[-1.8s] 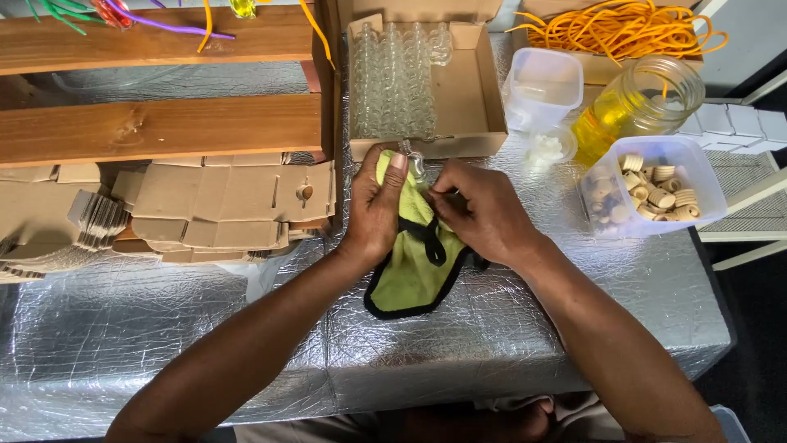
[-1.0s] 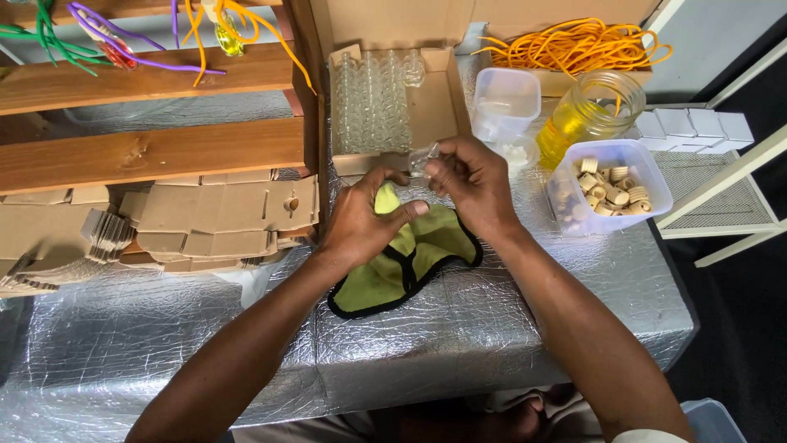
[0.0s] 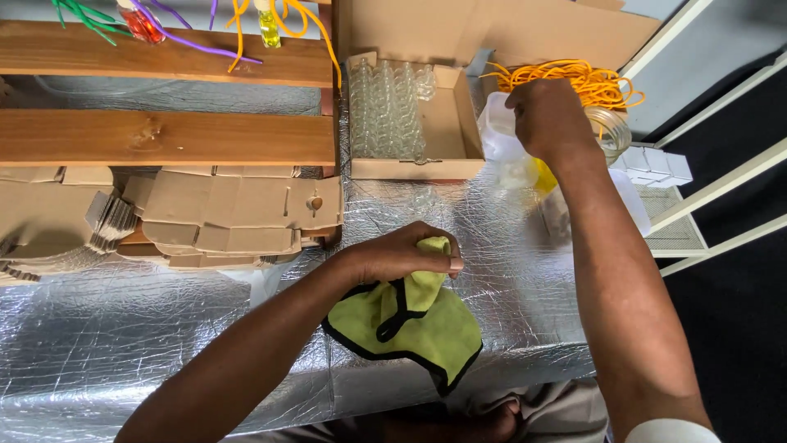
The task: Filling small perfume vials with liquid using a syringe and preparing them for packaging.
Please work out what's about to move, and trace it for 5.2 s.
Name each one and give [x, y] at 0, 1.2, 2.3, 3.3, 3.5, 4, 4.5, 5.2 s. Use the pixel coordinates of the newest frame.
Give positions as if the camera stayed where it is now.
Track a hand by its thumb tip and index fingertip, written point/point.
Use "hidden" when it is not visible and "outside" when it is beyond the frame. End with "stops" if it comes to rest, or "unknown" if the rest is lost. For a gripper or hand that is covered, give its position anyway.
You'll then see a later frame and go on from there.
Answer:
green cloth with black trim: [412, 317] [410, 311] [448, 263] [442, 269] [441, 268] [446, 287] [447, 295] [449, 297]
clear plastic syringe: hidden [529, 82] [475, 182] [467, 186] stops
left hand: [462, 266]/[449, 274] [459, 248]/[460, 261] [437, 196]/[452, 189] [444, 209]/[447, 215] [442, 208]/[444, 223] [439, 190]/[454, 216] [437, 207]/[446, 229] [438, 210]/[446, 227]
right hand: [525, 107]/[507, 105] [533, 98]/[539, 88] [472, 192]/[489, 158] [466, 193]/[494, 168] [465, 195]/[495, 170] [467, 201]/[499, 178] [469, 202]/[492, 181] [458, 199]/[481, 173]

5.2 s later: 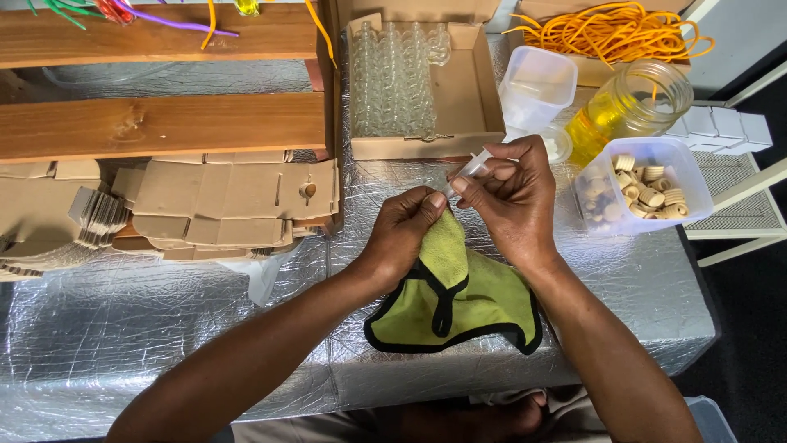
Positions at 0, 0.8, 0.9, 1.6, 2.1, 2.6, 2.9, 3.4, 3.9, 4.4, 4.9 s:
green cloth with black trim: [453, 290] [456, 291] [457, 292] [456, 289] [453, 285] [456, 286] [454, 286] [453, 286] [452, 282] [457, 265] [459, 261]
clear plastic syringe: [469, 171] [481, 168] [499, 161] [476, 174] [458, 181] [471, 186] [481, 183] [478, 163] [508, 148] [493, 158] [503, 162]
left hand: [440, 193]/[451, 213] [452, 194]/[468, 216] [446, 193]/[464, 212] [455, 201]/[461, 191] [448, 201]/[446, 183] [463, 203]/[462, 196] [464, 205]/[461, 194] [445, 193]/[444, 183] [419, 187]/[438, 172] [439, 188]/[429, 175] [440, 201]/[438, 173]
right hand: [461, 181]/[489, 150] [483, 169]/[510, 142] [501, 158]/[534, 131] [476, 169]/[505, 139] [484, 169]/[486, 153] [519, 151]/[509, 158] [545, 136]/[535, 144] [516, 162]/[524, 115] [516, 150]/[562, 100] [495, 166]/[546, 106] [495, 177]/[559, 134]

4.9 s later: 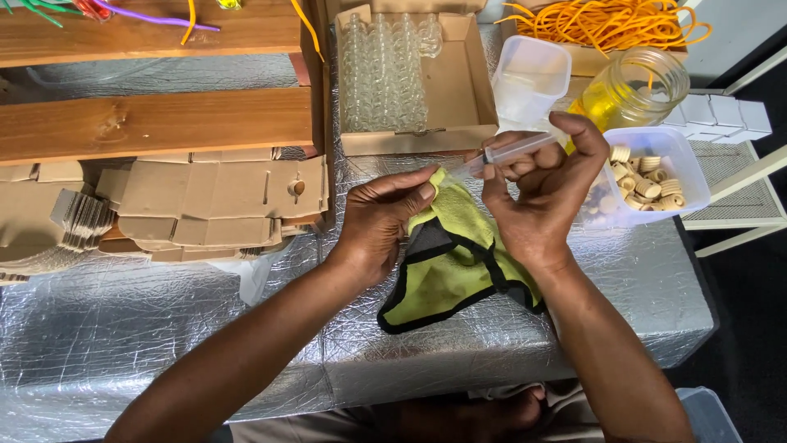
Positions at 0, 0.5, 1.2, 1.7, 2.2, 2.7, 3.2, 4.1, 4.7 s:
green cloth with black trim: [453, 258] [441, 261] [454, 277] [455, 280] [435, 327] [379, 344] [367, 346] [217, 302] [217, 302]
clear plastic syringe: [494, 156] [486, 163] [513, 144] [514, 143] [554, 66] hidden hidden hidden hidden
left hand: [432, 197]/[429, 168] [433, 193]/[427, 179] [455, 219]/[449, 219] [459, 231]/[460, 225] [451, 286]/[456, 288] [418, 328]/[403, 322] [419, 322]/[381, 309] [323, 344]/[360, 308] [342, 320]/[366, 337]
right hand: [487, 171]/[551, 127] [460, 178]/[531, 123] [498, 149]/[566, 98] [521, 136]/[547, 110] [573, 52]/[586, 44] [519, 75]/[543, 61] [565, 40]/[563, 41] [524, 51]/[549, 33] [528, 83]/[536, 51]

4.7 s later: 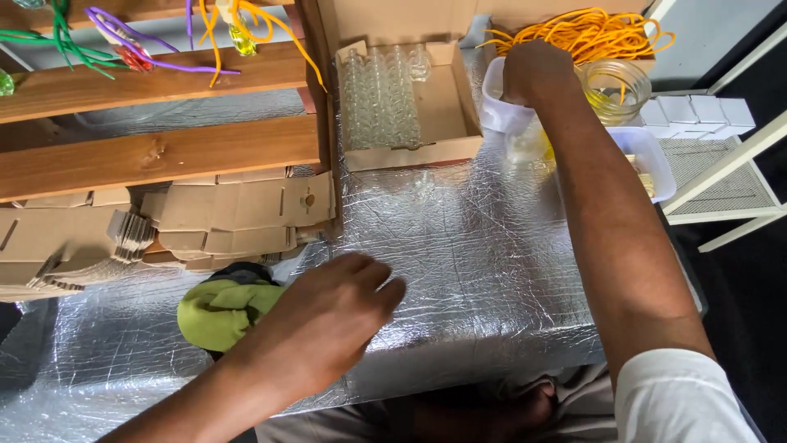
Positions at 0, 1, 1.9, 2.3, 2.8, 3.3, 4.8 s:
clear plastic syringe: hidden [636, 30] [632, 69] [629, 69] hidden hidden [639, 63]
left hand: [352, 306]/[373, 319] [620, 69]/[615, 38] [633, 89]/[615, 78] [626, 75]/[611, 76] [610, 80]/[613, 80] [600, 85]/[612, 80] [628, 86]/[607, 72]
right hand: [511, 96]/[516, 68] [636, 31]/[648, 3] [650, 62]/[645, 53] [636, 75]/[635, 73] [630, 77]/[630, 73] [635, 76]/[636, 72] [651, 55]/[676, 8]

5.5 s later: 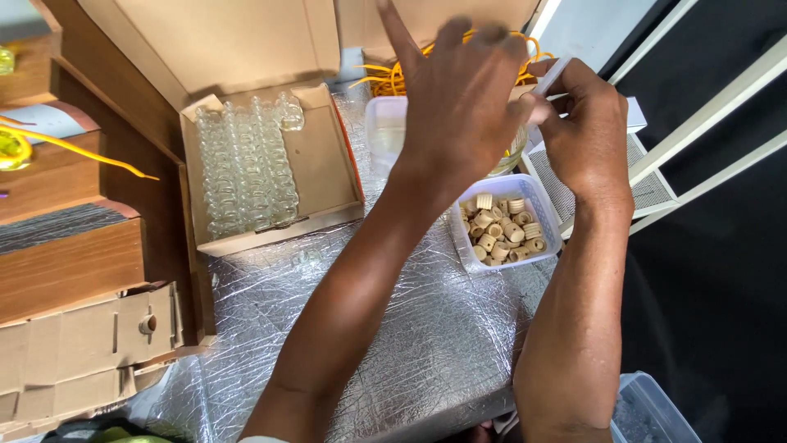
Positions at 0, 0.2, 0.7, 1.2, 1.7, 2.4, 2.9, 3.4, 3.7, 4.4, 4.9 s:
clear plastic syringe: [546, 84] [551, 104] [544, 107] [583, 77] [435, 91] [333, 217] [329, 217] [329, 216] [326, 220] [333, 215] [325, 220]
left hand: [539, 103]/[519, 75] [565, 39]/[520, 50] [327, 263]/[291, 259] [312, 265]/[305, 243] [314, 269]/[317, 243] [329, 274]/[328, 252] [331, 274]/[328, 258] [329, 274]/[328, 256] [331, 274]/[324, 267] [328, 273]/[325, 260] [329, 272]/[326, 260]
right hand: [534, 109]/[528, 80] [536, 103]/[544, 118] [564, 67]/[603, 37] [599, 60]/[583, 65] [417, 92]/[480, 32] [322, 220]/[360, 162] [316, 219]/[350, 167] [320, 218]/[349, 170] [317, 222]/[343, 173] [320, 223]/[357, 162] [316, 223]/[349, 170]

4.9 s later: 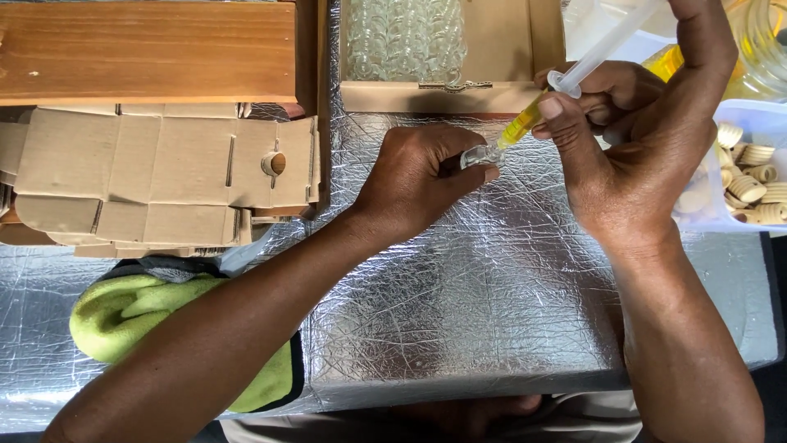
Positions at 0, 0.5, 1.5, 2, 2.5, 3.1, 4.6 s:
left hand: [496, 171]/[495, 154] [495, 171]/[495, 154] [497, 172]/[488, 166] [496, 173]/[495, 153] [496, 172]/[487, 167] stops

